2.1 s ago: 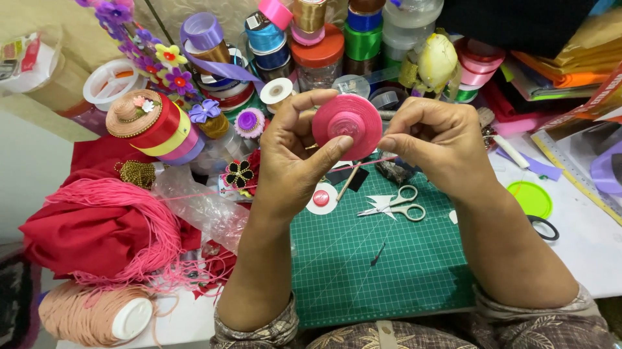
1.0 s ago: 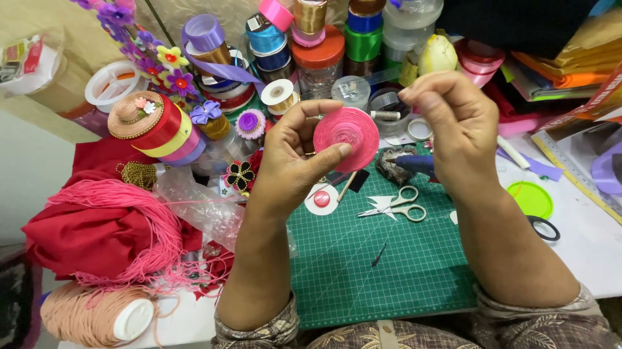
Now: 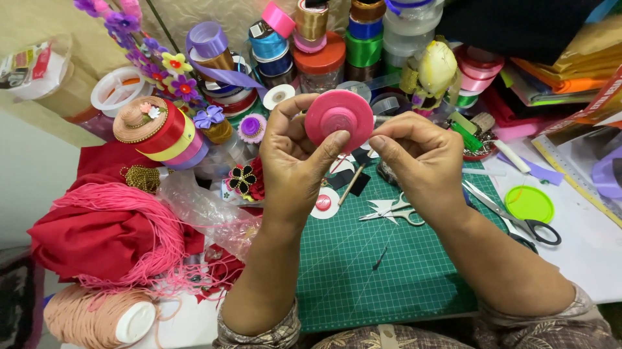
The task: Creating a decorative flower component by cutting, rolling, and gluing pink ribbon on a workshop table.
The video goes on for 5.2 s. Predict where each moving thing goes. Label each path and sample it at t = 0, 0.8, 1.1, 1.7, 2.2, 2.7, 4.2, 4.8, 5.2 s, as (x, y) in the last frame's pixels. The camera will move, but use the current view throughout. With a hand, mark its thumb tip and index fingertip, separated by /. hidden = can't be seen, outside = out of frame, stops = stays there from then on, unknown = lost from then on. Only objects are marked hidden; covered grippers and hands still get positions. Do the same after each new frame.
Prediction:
pink cord-wrapped hat-shaped disc: (339, 121) (349, 124) (347, 122) (355, 123) (350, 121) (332, 118) (367, 138) stops
left hand: (346, 133)/(320, 102) (361, 137)/(332, 116) (352, 132)/(328, 108) (350, 129)/(334, 101) (335, 120)/(352, 111) (321, 119)/(335, 113) (379, 145)/(365, 118) (375, 145)/(368, 121) (384, 151)/(379, 124)
right hand: (372, 138)/(373, 137) (380, 128)/(383, 135) (383, 128)/(379, 128) (431, 86)/(423, 97) (434, 98)/(426, 102) (427, 90)/(410, 123) (397, 116)/(394, 106) (442, 89)/(430, 118) (380, 116)/(381, 119)

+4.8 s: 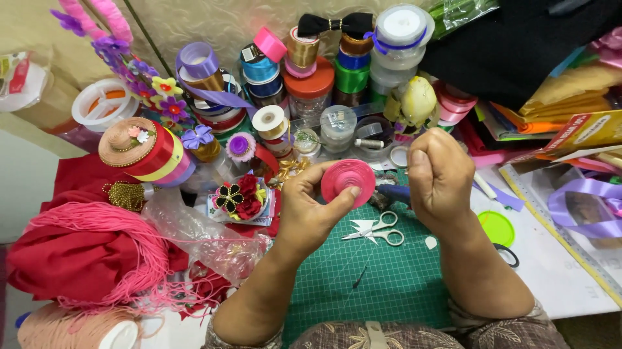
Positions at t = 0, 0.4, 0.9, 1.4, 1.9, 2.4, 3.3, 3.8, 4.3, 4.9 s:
pink cord-wrapped hat-shaped disc: (348, 183) (352, 187) (352, 189) (355, 189) (355, 187) (356, 188) (357, 187) (312, 179) (303, 191) (315, 198)
small white scissors: (374, 232) (374, 232) (374, 232) (374, 232) (374, 232) (374, 232) (374, 232) (374, 232) (382, 236) (424, 212)
left hand: (359, 188)/(353, 164) (366, 195)/(363, 170) (364, 193)/(362, 171) (366, 195)/(365, 171) (367, 198)/(363, 173) (372, 198)/(368, 171) (373, 196)/(370, 172) (320, 186)/(308, 159) (313, 202)/(295, 161) (325, 207)/(318, 173)
right hand: (420, 146)/(409, 167) (364, 166)/(365, 168) (365, 167)/(363, 170) (366, 165)/(365, 167) (372, 161)/(366, 162) (367, 163)/(363, 166) (370, 162)/(366, 166) (380, 216)/(376, 212) (399, 250)/(406, 239) (419, 227)/(436, 221)

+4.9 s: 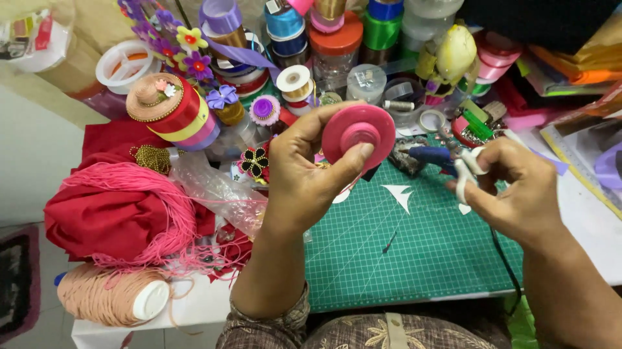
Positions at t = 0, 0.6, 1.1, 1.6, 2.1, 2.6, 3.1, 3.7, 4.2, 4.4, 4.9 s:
pink cord-wrapped hat-shaped disc: (359, 137) (356, 135) (355, 131) (354, 132) (354, 134) (354, 134) (353, 135) (353, 137) (353, 138) (354, 139) (341, 124)
small white scissors: (463, 169) (419, 127) (418, 124) (415, 124) (415, 126) (415, 129) (413, 130) (409, 131) (408, 130) (412, 131) (413, 136)
left hand: (370, 145)/(361, 110) (369, 140)/(362, 108) (366, 136)/(361, 105) (368, 136)/(362, 106) (369, 139)/(363, 110) (368, 139)/(364, 112) (365, 139)/(363, 114) (366, 140)/(362, 114) (366, 143)/(365, 115) (368, 145)/(365, 116) (355, 130)/(339, 101)
right hand: (458, 184)/(478, 176) (423, 138)/(460, 131) (424, 137)/(462, 131) (423, 136)/(458, 130) (425, 136)/(457, 132) (428, 133)/(451, 133) (420, 135)/(453, 136) (419, 143)/(450, 133) (418, 141)/(449, 135) (422, 136)/(450, 137) (423, 147)/(452, 140)

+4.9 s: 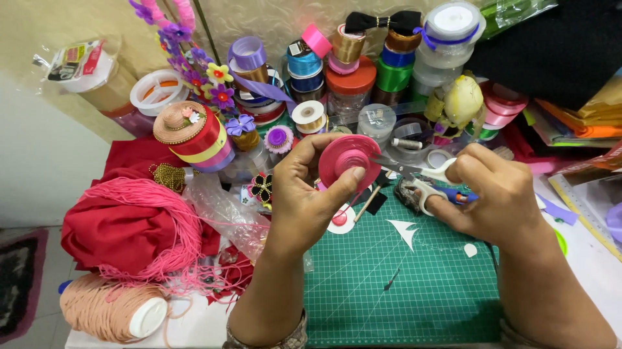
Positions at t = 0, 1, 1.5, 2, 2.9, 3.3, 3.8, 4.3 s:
pink cord-wrapped hat-shaped disc: (349, 163) (352, 163) (350, 163) (345, 159) (349, 159) (333, 150) (362, 157) (362, 142)
small white scissors: (418, 177) (415, 173) (415, 172) (414, 176) (411, 175) (403, 238) (393, 265) (393, 265)
left hand: (362, 169)/(349, 141) (367, 168)/(351, 144) (364, 169)/(350, 145) (356, 163)/(340, 139) (361, 164)/(347, 142) (343, 160)/(322, 128) (364, 169)/(351, 143) (356, 148)/(338, 118)
right hand: (428, 188)/(457, 184) (425, 183)/(456, 186) (424, 183)/(454, 184) (423, 191)/(455, 191) (422, 187)/(449, 190) (426, 252)/(435, 241) (388, 219)/(386, 193) (385, 197)/(399, 157)

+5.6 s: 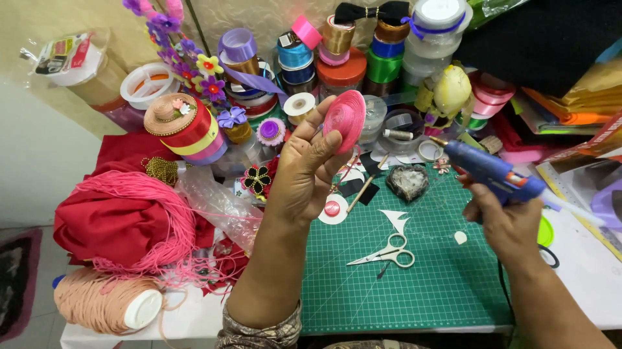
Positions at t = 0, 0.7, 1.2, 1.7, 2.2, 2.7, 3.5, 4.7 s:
pink cord-wrapped hat-shaped disc: (344, 121) (369, 131) (378, 138) (379, 139) (380, 139) (381, 140) stops
blue hot glue gun: (491, 174) (459, 209) (454, 206) (451, 205) (451, 205) (457, 204) (461, 203) (468, 202)
left hand: (337, 136)/(333, 101) (372, 151)/(360, 111) (378, 153)/(369, 120) (382, 154)/(371, 121) (383, 154)/(372, 122) (384, 156)/(373, 122) (384, 156)/(375, 124) (386, 157)/(379, 126)
right hand: (474, 185)/(475, 176) (445, 217)/(442, 204) (443, 206)/(445, 197) (438, 207)/(442, 197) (438, 208)/(443, 198) (445, 204)/(450, 200) (449, 204)/(453, 200) (453, 204)/(459, 195)

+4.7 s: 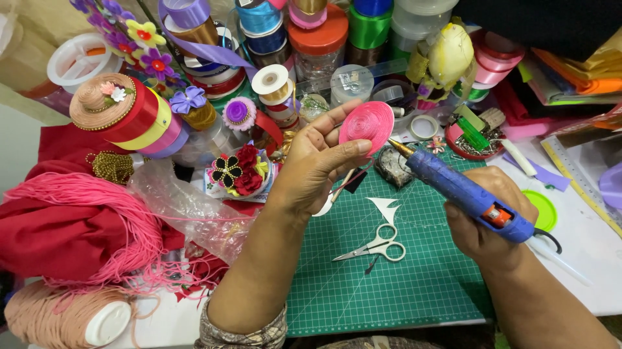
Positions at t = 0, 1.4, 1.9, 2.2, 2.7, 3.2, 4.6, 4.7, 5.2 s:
pink cord-wrapped hat-shaped disc: (366, 128) (370, 136) (372, 139) (372, 139) (374, 142) (368, 136) (306, 105) (299, 102) (309, 108)
blue hot glue gun: (466, 194) (477, 185) (480, 182) (479, 179) (480, 178) (441, 153) (435, 185) (435, 185) hidden
left hand: (369, 146)/(362, 104) (372, 150)/(370, 108) (374, 153)/(372, 110) (374, 154)/(374, 110) (376, 157)/(379, 114) (368, 152)/(366, 104) (316, 121)/(278, 79) (307, 118)/(268, 76) (315, 120)/(289, 78)
right hand: (450, 200)/(457, 187) (461, 193)/(465, 182) (463, 191)/(467, 188) (462, 189)/(467, 183) (464, 191)/(471, 173) (435, 166)/(445, 165) (297, 214)/(296, 152) (304, 190)/(302, 157) (356, 146)/(358, 145)

